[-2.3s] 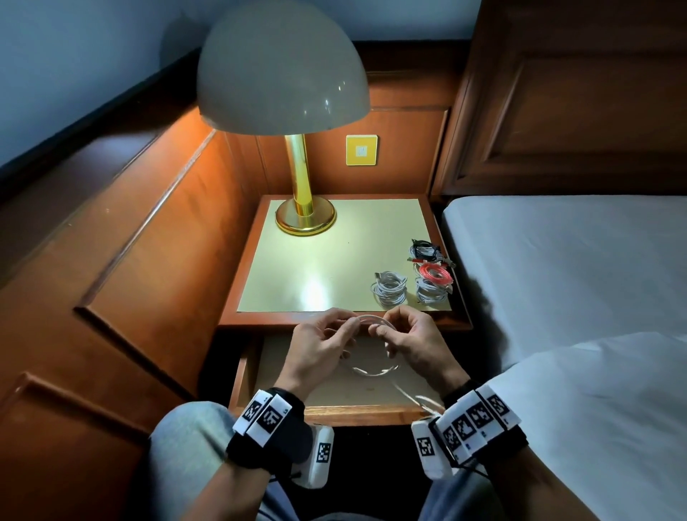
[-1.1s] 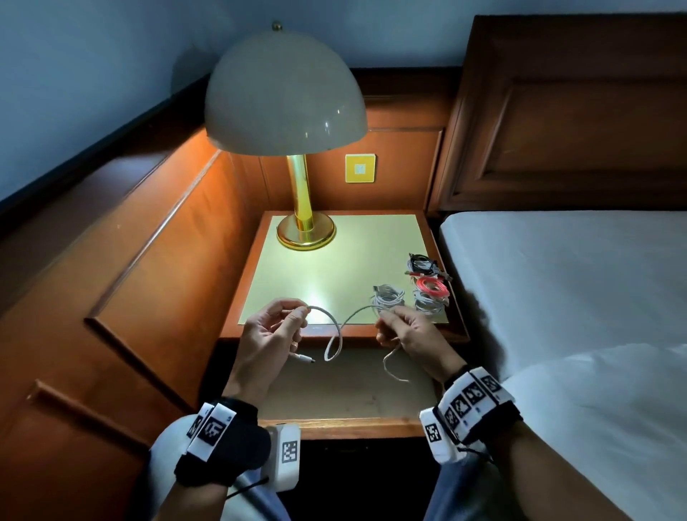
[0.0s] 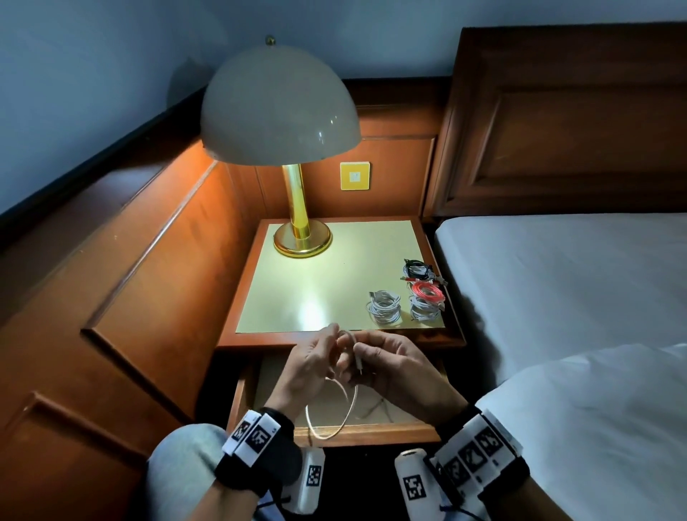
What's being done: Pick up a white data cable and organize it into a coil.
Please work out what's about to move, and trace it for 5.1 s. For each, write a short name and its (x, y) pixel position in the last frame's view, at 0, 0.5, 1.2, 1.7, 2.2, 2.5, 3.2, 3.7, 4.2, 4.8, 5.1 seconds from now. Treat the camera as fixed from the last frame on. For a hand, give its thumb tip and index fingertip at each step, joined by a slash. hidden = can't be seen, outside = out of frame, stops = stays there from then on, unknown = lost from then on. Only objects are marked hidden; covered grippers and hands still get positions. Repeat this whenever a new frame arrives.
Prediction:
white data cable: (346, 381) (353, 351) (355, 359) (351, 362) (364, 312) (359, 327) (355, 335) (363, 305) (358, 355) (361, 312) (370, 304)
left hand: (336, 322)/(351, 351) (355, 344)/(360, 363) (338, 320)/(333, 334) (346, 332)/(352, 347) (358, 344)/(355, 360) (356, 333)/(348, 341) (346, 323)/(357, 325) (359, 349)/(358, 358) (356, 322)/(343, 335) (359, 342)/(368, 352) (360, 350)/(362, 361)
right hand: (355, 346)/(338, 343) (359, 329)/(350, 325) (355, 344)/(337, 353) (349, 343)/(331, 351) (359, 312)/(352, 315) (363, 329)/(361, 344) (357, 322)/(335, 326) (357, 319)/(351, 315) (358, 338)/(342, 357) (367, 305)/(349, 300) (362, 317)/(356, 314)

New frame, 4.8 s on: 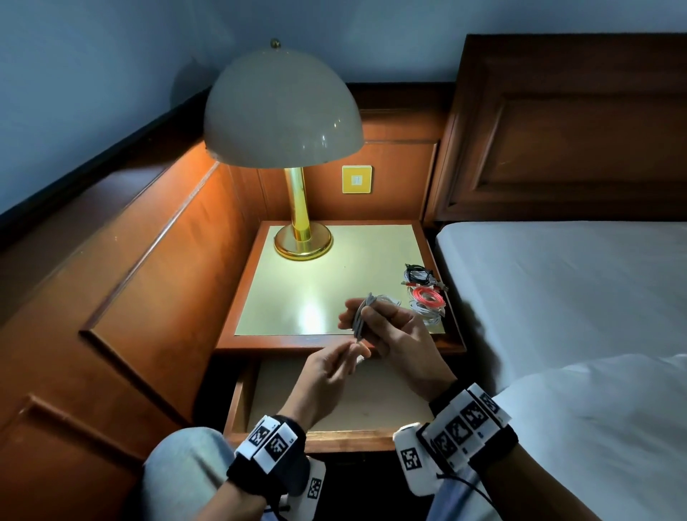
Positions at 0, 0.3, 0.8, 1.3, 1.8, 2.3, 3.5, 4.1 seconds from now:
white data cable: (362, 318) (371, 309) (359, 344) (365, 360) (356, 357) (337, 340) (344, 360) (341, 365)
left hand: (360, 348)/(368, 358) (361, 356)/(362, 367) (335, 356)/(348, 352) (346, 347)/(359, 333) (346, 345)/(350, 333) (325, 327)/(326, 319) (334, 342)/(335, 336) (329, 347)/(332, 347)
right hand: (368, 311)/(350, 305) (363, 323)/(357, 319) (358, 349)/(362, 366) (356, 346)/(339, 351) (363, 339)/(358, 343) (349, 397)/(345, 393) (349, 364)/(352, 347) (377, 336)/(385, 327)

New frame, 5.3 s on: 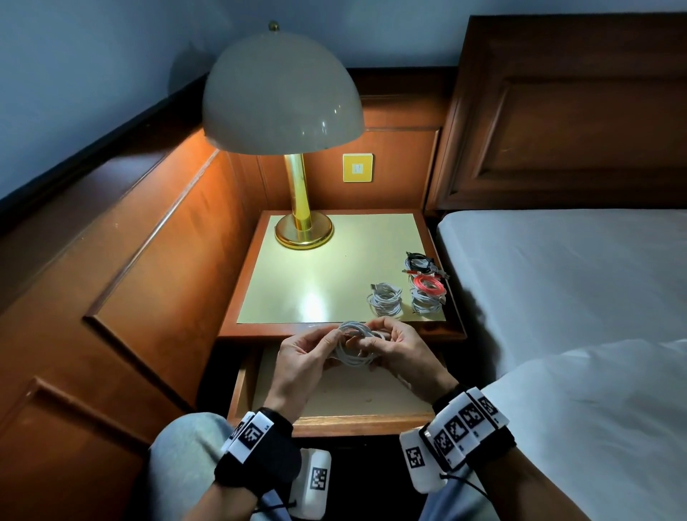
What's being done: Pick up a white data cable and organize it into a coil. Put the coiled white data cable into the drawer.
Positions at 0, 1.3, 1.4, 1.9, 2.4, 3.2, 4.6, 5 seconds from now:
white data cable: (355, 344) (358, 347) (358, 347) (364, 352) (364, 345) (383, 290) (379, 290) (316, 346)
coiled red cable: (429, 285) (429, 285) (429, 285) (429, 285) (429, 285) (429, 285) (430, 281) (364, 331)
left hand: (339, 333)/(346, 327) (344, 338)/(340, 330) (341, 332)/(338, 326) (343, 342)/(341, 336) (369, 375)/(355, 322) (393, 309)/(380, 275) (389, 305)/(372, 276) (329, 362)/(310, 332)
right hand: (360, 340)/(360, 331) (367, 342)/(356, 326) (366, 342)/(355, 326) (372, 346)/(366, 332) (375, 353)/(372, 326) (428, 297)/(436, 281) (421, 290)/(432, 282) (357, 343)/(363, 328)

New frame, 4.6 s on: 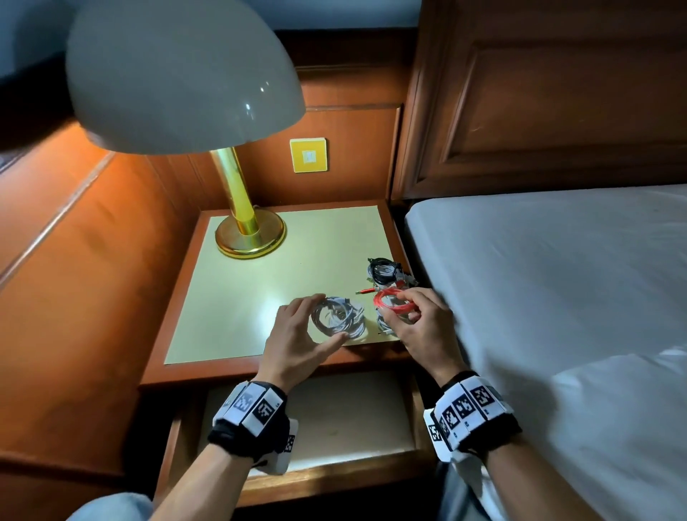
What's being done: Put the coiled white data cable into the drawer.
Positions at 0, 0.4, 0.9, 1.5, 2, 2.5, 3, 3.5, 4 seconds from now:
white data cable: (333, 316) (255, 398) (221, 445) (226, 460) (228, 463) (229, 458) (222, 459) (222, 458) hidden
coiled red cable: (394, 301) (316, 375) (274, 432) (264, 449) (265, 456) (256, 456) (254, 456) (254, 453) (264, 462)
left hand: (345, 335)/(324, 298) (272, 421)/(249, 378) (235, 460)/(209, 429) (222, 470)/(207, 450) (223, 467)/(212, 459) (215, 466)/(209, 457) (221, 470)/(204, 454) (228, 465)/(210, 442) (268, 418)/(251, 389)
right hand: (384, 312)/(397, 300) (306, 394)/(314, 371) (261, 451)/(273, 432) (254, 465)/(266, 445) (267, 457)/(273, 446) (264, 453)/(267, 458) (256, 454)/(267, 443) (253, 456)/(266, 435) (294, 421)/(303, 393)

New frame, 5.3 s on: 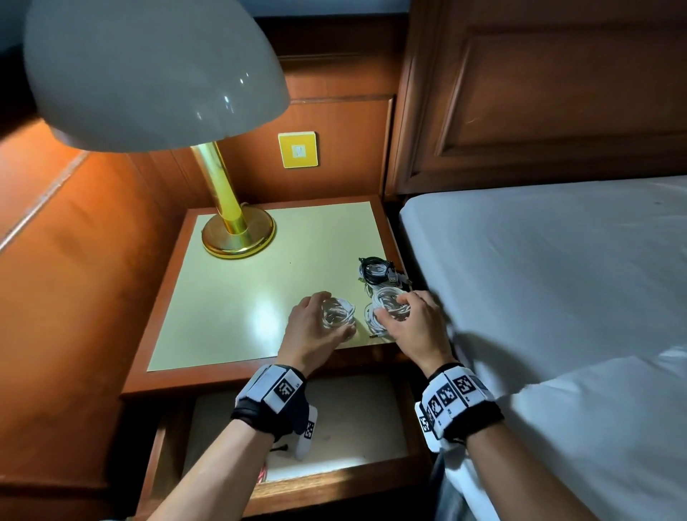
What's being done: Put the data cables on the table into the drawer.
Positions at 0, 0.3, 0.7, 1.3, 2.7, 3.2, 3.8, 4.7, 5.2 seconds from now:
coiled white cable: (336, 313) (305, 365) (270, 435) (277, 451) (276, 461) stops
coiled white cable: (391, 304) (369, 336) (314, 422) (312, 446) (315, 451) stops
coiled white cable: hidden (336, 322) (336, 322) (336, 322) (336, 322) (336, 322) (338, 319) (319, 399) (338, 427)
coiled white cable: hidden (384, 312) (384, 312) (384, 312) (384, 312) (384, 312) (383, 314) (365, 389) (365, 421)
left hand: (352, 327)/(330, 294) (324, 384)/(300, 343) (291, 450)/(264, 413) (291, 471)/(278, 429) (315, 400)/(296, 360) (355, 333)/(321, 297) (353, 328)/(331, 302) (335, 419)/(314, 376) (348, 447)/(335, 408)
right hand: (380, 310)/(397, 303) (355, 349)/(373, 335) (300, 444)/(318, 419) (305, 461)/(319, 436) (327, 394)/(347, 348) (367, 322)/(399, 296) (367, 325)/(392, 304) (348, 409)/(368, 370) (354, 427)/(374, 407)

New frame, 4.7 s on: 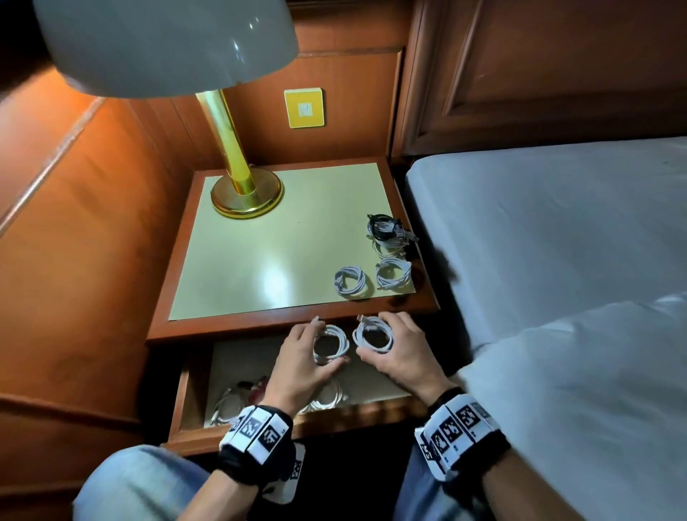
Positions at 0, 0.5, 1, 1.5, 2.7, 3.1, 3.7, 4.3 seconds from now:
coiled white cable: (331, 343) (347, 372) (358, 381) (357, 382) stops
coiled white cable: (374, 334) (373, 366) (379, 377) (380, 378) (386, 384) stops
coiled white cable: (350, 281) (350, 281) (350, 281) (350, 281) (350, 281) (350, 281) (349, 286) (333, 353)
coiled white cable: (393, 273) (393, 273) (393, 273) (393, 273) (393, 273) (393, 273) (387, 274) (373, 345)
left hand: (346, 359)/(326, 324) (357, 388)/(344, 356) (371, 397)/(357, 362) (363, 395)/(352, 353) (338, 366)/(333, 339) (360, 300)/(341, 259) (358, 299)/(343, 268) (341, 372)/(332, 335)
right hand: (358, 350)/(377, 318) (362, 371)/(381, 354) (375, 385)/(385, 367) (380, 384)/(386, 370) (397, 320)/(403, 298) (386, 292)/(404, 262) (383, 290)/(394, 272) (371, 361)/(379, 347)

